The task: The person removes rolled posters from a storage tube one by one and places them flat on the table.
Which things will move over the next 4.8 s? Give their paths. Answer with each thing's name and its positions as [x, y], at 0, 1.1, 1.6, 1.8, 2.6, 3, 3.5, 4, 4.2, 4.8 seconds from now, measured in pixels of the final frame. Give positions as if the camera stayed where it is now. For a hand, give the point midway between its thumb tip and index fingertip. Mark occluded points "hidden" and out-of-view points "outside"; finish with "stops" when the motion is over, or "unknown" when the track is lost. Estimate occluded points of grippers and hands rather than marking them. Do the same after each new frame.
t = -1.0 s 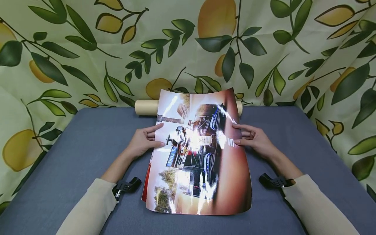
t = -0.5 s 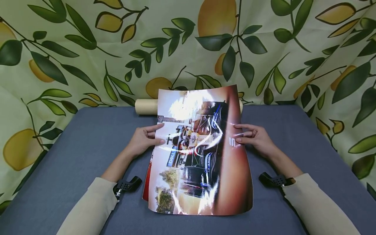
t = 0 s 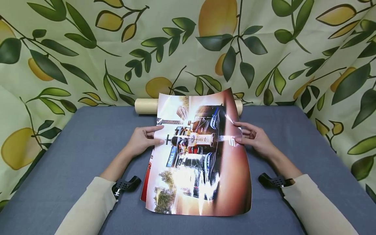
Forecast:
glossy race car poster: [198, 149] [200, 154] [201, 158] [201, 158] [198, 159] [198, 162] [200, 163] [199, 163] stops

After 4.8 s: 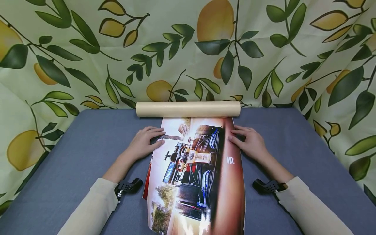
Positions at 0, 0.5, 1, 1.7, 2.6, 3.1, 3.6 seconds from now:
glossy race car poster: [197, 165] [197, 160] [198, 155] [200, 151] [198, 145] stops
left hand: [166, 138] [166, 138] [165, 138] [160, 149] [159, 140] [145, 124] [139, 115]
right hand: [233, 135] [232, 135] [235, 139] [240, 142] [236, 134] [244, 122] [240, 116]

